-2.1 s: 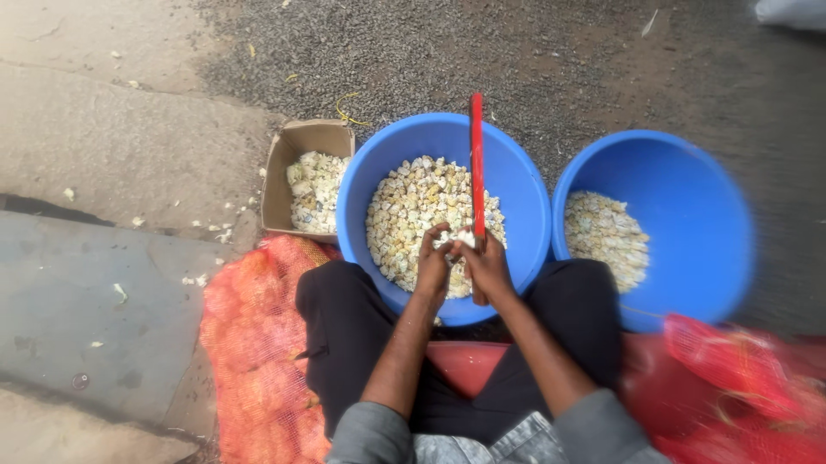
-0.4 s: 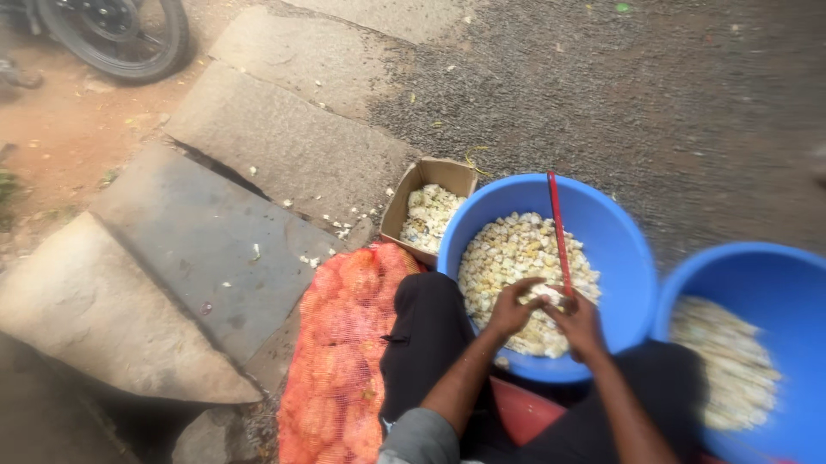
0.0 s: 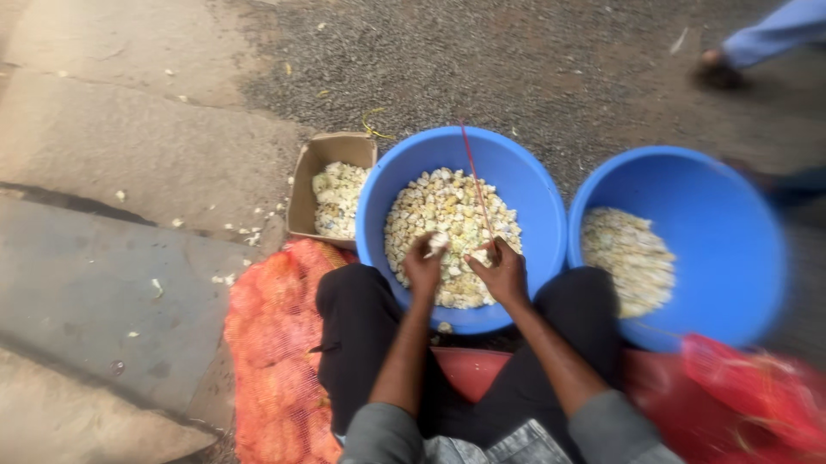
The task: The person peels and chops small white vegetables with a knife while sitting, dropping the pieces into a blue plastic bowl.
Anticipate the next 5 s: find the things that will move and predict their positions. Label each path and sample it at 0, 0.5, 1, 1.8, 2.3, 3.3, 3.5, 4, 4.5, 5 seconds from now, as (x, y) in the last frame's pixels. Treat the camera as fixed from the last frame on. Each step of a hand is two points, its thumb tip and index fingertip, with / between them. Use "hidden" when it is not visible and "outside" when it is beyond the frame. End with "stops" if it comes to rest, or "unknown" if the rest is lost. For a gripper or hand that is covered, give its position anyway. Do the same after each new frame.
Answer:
red-bladed knife with brown handle: (480, 196) (419, 236) (431, 223) (499, 203) (484, 248) (615, 253) stops
black-handled knife with red-streaked dark blade: hidden hidden hidden (450, 207) (445, 215) (524, 209) (556, 198) (586, 155) (504, 202) (451, 247)
white cauliflower floret: (438, 242) (435, 245) (444, 244) (429, 282) hidden hidden hidden hidden hidden hidden
white cauliflower floret: hidden hidden hidden hidden hidden hidden hidden (464, 255) (438, 240) (445, 263)
left hand: (449, 245)/(440, 231) (415, 230)/(438, 233) (435, 234)/(436, 230) (440, 284)/(428, 277) (382, 236)/(387, 246) (460, 161)/(459, 165) (453, 186)/(461, 193) (468, 259)/(463, 251) (425, 233)/(446, 231) (456, 252)/(460, 258)
right hand: (469, 259)/(485, 253) (453, 278)/(457, 276) (452, 275)/(458, 287) (498, 257)/(502, 249) (487, 281)/(507, 261) (510, 261)/(542, 233) (521, 245)/(543, 237) (523, 251)/(562, 220) (485, 278)/(484, 273) (448, 299)/(451, 285)

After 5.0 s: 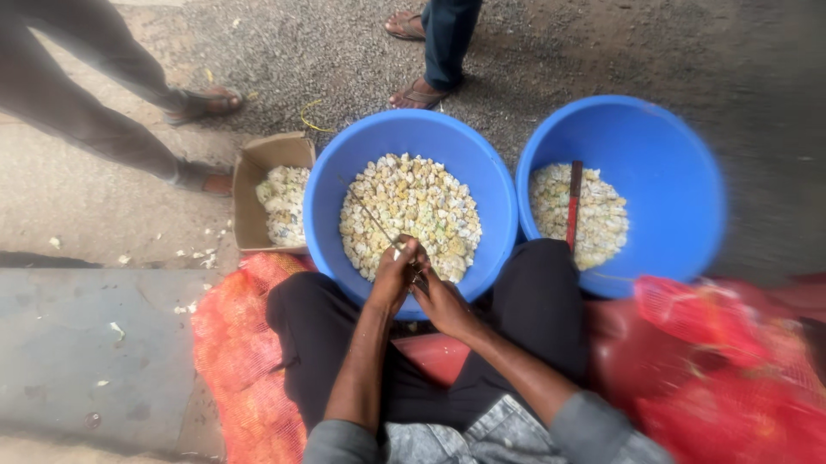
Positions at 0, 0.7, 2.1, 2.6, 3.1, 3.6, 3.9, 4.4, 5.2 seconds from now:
black-handled knife with red-streaked dark blade: (392, 241) (423, 197) (500, 131) (420, 201) (421, 247) (382, 226) (412, 219) (460, 154) (375, 245)
white cauliflower floret: (403, 255) (310, 230) hidden hidden hidden hidden hidden hidden hidden
white cauliflower floret: hidden hidden (409, 276) (405, 230) (427, 240) (409, 248) (414, 262) hidden hidden
left hand: (410, 242)/(418, 247) (315, 230)/(315, 223) (429, 289)/(421, 279) (395, 219)/(405, 213) (401, 231)/(421, 230) (412, 237)/(423, 243) (387, 242)/(399, 238) (433, 290)/(419, 269) (364, 230)/(399, 235)
right hand: (413, 290)/(414, 276) (427, 268)/(425, 269) (481, 221)/(482, 225) (439, 267)/(446, 271) (436, 280)/(445, 270) (426, 284)/(431, 270) (428, 275)/(432, 273) (456, 252)/(458, 253) (424, 286)/(432, 279)

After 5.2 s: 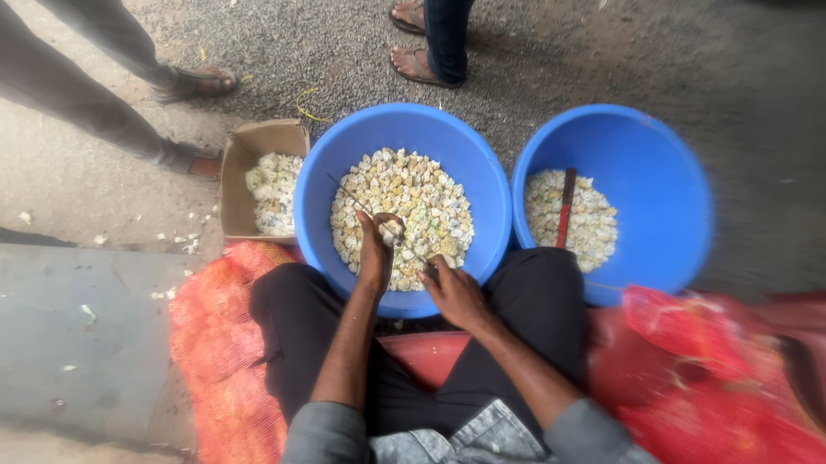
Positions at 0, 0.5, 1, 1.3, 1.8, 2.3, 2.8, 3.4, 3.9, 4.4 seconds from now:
black-handled knife with red-streaked dark blade: (382, 228) (378, 222) (442, 194) (387, 202) (386, 204) (414, 193) (387, 218) (465, 203) (495, 183) (463, 184)
white cauliflower floret: hidden hidden hidden (365, 220) (389, 225) (385, 225) (385, 224) (381, 232) hidden hidden
left hand: (364, 217)/(397, 225) (389, 219)/(393, 222) (288, 198)/(280, 195) (361, 206)/(360, 208) (404, 220)/(409, 214) (374, 214)/(389, 207) (393, 218)/(393, 211) (397, 236)/(375, 225) (435, 290)/(421, 277) (393, 219)/(405, 219)
right hand: (420, 275)/(427, 269) (401, 285)/(410, 281) (433, 243)/(428, 248) (408, 262)/(414, 264) (408, 264)/(418, 262) (416, 254)/(421, 261) (407, 268)/(415, 264) (451, 248)/(449, 251) (472, 233)/(469, 234) (447, 246)/(443, 248)

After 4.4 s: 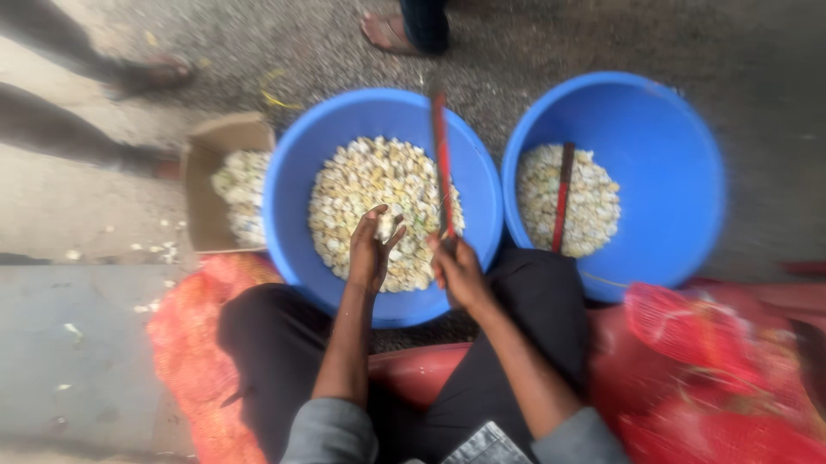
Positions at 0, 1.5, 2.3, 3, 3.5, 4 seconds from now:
black-handled knife with red-streaked dark blade: (444, 174) (355, 215) (389, 190) (351, 215) (366, 204) (440, 156)
white cauliflower floret: (386, 226) (375, 232) (339, 218) (360, 231) (374, 234) (409, 229)
left hand: (372, 216)/(386, 213) (362, 231)/(381, 214) (333, 214)/(330, 208) (368, 219)/(379, 223) (366, 218)/(382, 208) (404, 234)/(407, 226)
right hand: (430, 244)/(427, 246) (380, 290)/(387, 289) (399, 260)/(402, 262) (388, 274)/(397, 266) (388, 271)/(390, 276) (419, 232)/(426, 223)

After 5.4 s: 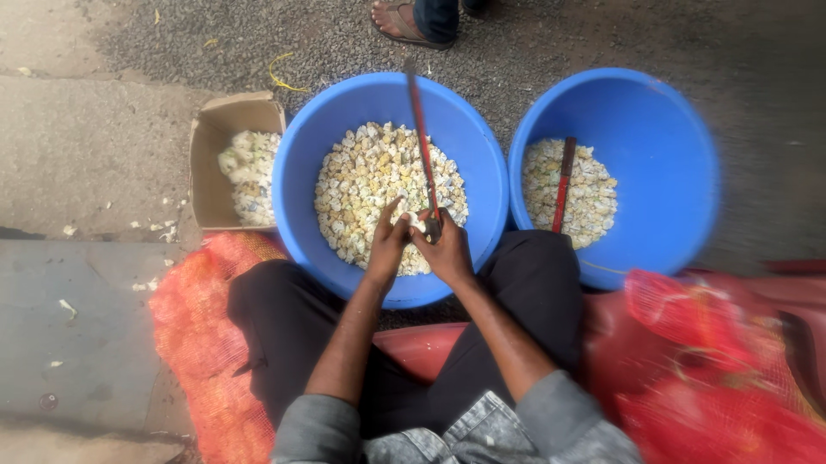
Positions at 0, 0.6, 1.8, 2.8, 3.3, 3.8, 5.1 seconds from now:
black-handled knife with red-streaked dark blade: (423, 152) (402, 168) (377, 194) (500, 168) (437, 180) (359, 236) (354, 190)
white cauliflower floret: (416, 220) (413, 221) (394, 207) hidden hidden hidden hidden
white cauliflower floret: hidden hidden hidden hidden (373, 207) (364, 231) (359, 218)
left hand: (404, 214)/(394, 199) (408, 210)/(411, 197) (389, 199)/(394, 194) (440, 269)/(428, 256) (361, 199)/(373, 191) (332, 217)/(364, 220) (342, 206)/(355, 199)
right hand: (411, 231)/(420, 220) (415, 238)/(423, 231) (403, 247)/(409, 240) (478, 222)/(468, 224) (432, 230)/(419, 237) (396, 276)/(403, 270) (388, 256)/(393, 256)

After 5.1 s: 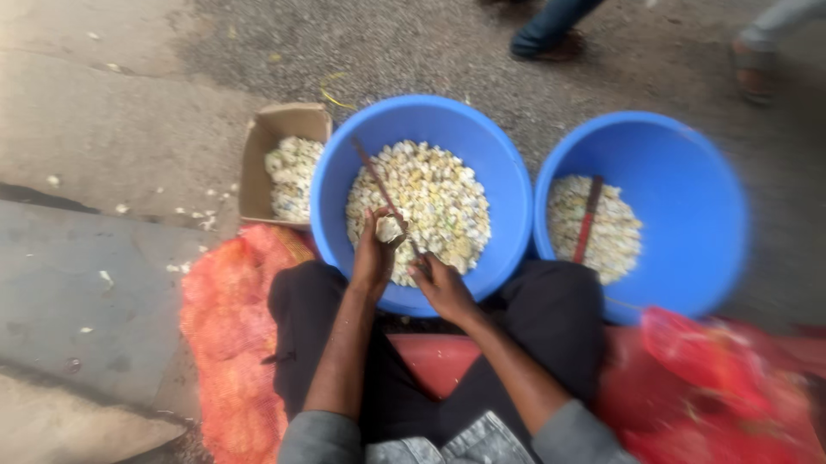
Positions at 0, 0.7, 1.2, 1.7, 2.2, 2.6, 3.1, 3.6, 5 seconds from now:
black-handled knife with red-streaked dark blade: (388, 202) (392, 226) (397, 209) (383, 215) (529, 162) (540, 148) (467, 175) (425, 201) (422, 197)
white cauliflower floret: hidden hidden hidden hidden hidden (449, 266) (438, 246) (414, 235) (413, 229)
left hand: (375, 215)/(387, 211) (409, 226)/(409, 220) (384, 225)/(397, 214) (406, 229)/(403, 226) (447, 267)/(433, 252) (463, 266)/(449, 262) (433, 235)/(436, 240) (408, 235)/(418, 219) (384, 220)/(420, 209)
right hand: (411, 268)/(415, 269) (410, 269)/(416, 268) (411, 274)/(418, 279) (411, 274)/(419, 268) (512, 232)/(510, 234) (510, 217)/(507, 217) (444, 245)/(455, 237) (426, 268)/(426, 270) (419, 274)/(422, 269)

